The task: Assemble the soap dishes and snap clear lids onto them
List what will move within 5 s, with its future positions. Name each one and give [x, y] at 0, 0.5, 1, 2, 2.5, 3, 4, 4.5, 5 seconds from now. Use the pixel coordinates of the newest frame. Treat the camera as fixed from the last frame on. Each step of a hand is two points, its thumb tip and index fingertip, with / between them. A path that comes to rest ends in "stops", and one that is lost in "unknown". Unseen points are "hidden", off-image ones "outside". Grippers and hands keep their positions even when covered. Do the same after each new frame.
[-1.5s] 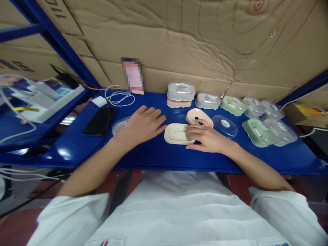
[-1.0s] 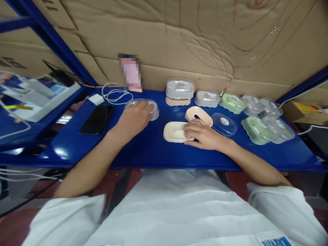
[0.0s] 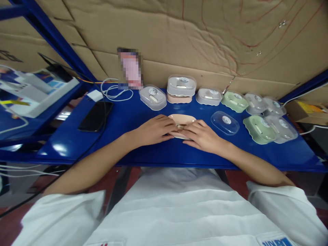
clear lid with sticker: [225, 122] [225, 122] [221, 121] [181, 123] stops
gray oval soap dish shell: [153, 98] [153, 98] [153, 98] [153, 98] [153, 98] [153, 98] [154, 104] [155, 106] [158, 101]
gray scalloped soap dish shell: [209, 97] [209, 97] [209, 97] [209, 97] [209, 97] [209, 97] [207, 106] [205, 105] [207, 101]
clear lid with sticker: [209, 94] [209, 94] [209, 94] [209, 94] [209, 94] [209, 94] [208, 100] [210, 97] hidden
left hand: [173, 135]/[179, 130] [174, 135]/[181, 132] [174, 133]/[175, 132] [174, 133]/[182, 121] [174, 132]/[179, 121] [176, 135]/[177, 123] [151, 107]/[153, 98] [158, 113]/[158, 106] [159, 103]/[162, 101]
right hand: [183, 140]/[177, 131] [186, 141]/[179, 133] [213, 127]/[210, 113] [185, 136]/[182, 117] [182, 133]/[177, 118] [183, 138]/[177, 121] [212, 103]/[209, 95] [203, 110]/[202, 105] [208, 98]/[207, 90]

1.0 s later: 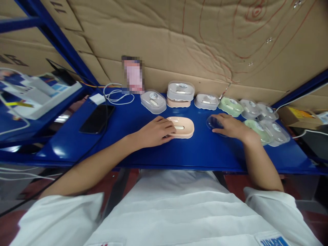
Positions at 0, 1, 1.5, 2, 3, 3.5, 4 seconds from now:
clear lid with sticker: [218, 124] [180, 126] stops
gray oval soap dish shell: [153, 103] [153, 103] [153, 103] [153, 103] [155, 108] [156, 110] [159, 105]
gray scalloped soap dish shell: [207, 102] [207, 102] [207, 102] [207, 102] [205, 110] [203, 109] [205, 105]
clear lid with sticker: [207, 98] [207, 98] [207, 98] [207, 98] [206, 105] [208, 102] hidden
left hand: [173, 136]/[174, 134] [174, 135]/[182, 124] [173, 135]/[179, 124] [175, 137]/[177, 126] [152, 111]/[153, 102] [158, 116]/[159, 110] [159, 107]/[163, 105]
right hand: [211, 131]/[208, 117] [184, 139]/[181, 121] [182, 136]/[177, 122] [182, 141]/[176, 124] [210, 107]/[207, 100] [201, 114]/[200, 110] [206, 102]/[205, 96]

